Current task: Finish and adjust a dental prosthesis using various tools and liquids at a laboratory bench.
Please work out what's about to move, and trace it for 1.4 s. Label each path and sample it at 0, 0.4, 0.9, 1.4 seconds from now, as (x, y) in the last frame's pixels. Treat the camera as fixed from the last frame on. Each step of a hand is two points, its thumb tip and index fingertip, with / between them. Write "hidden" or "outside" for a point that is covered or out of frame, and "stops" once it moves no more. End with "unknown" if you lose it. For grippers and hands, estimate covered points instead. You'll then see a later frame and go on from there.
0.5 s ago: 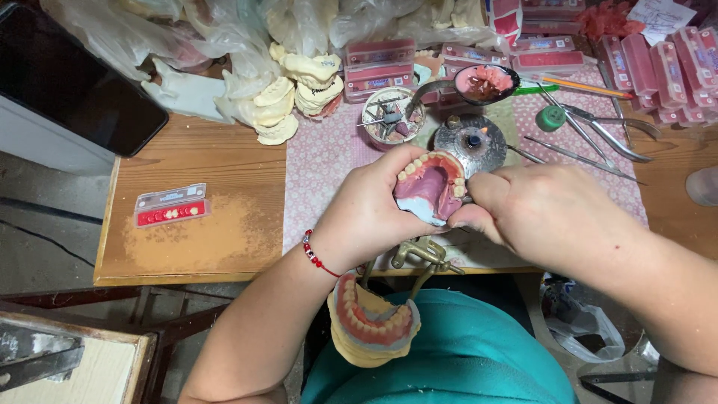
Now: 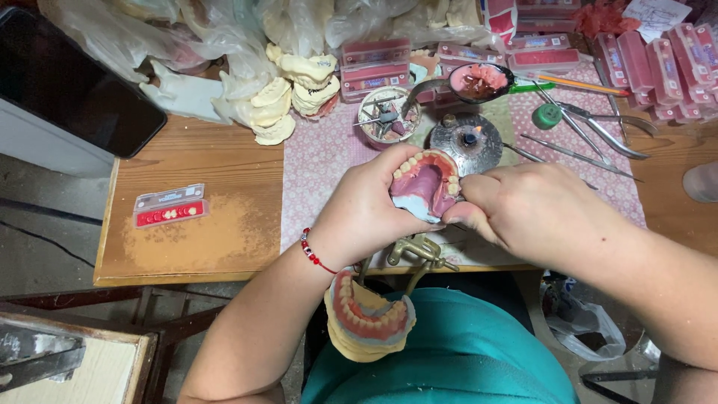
brass dental articulator with upper and lower denture models: (412, 242) (411, 241) (413, 238) (402, 212)
small metal wax carving tool: (461, 194) (487, 198) (524, 204) (566, 211)
left hand: (445, 223)/(429, 161) (442, 221)/(429, 158) (448, 218)/(433, 158) (430, 197)/(418, 144)
right hand: (450, 215)/(485, 207) (448, 213)/(481, 204) (449, 209)/(479, 210) (518, 252)/(532, 242)

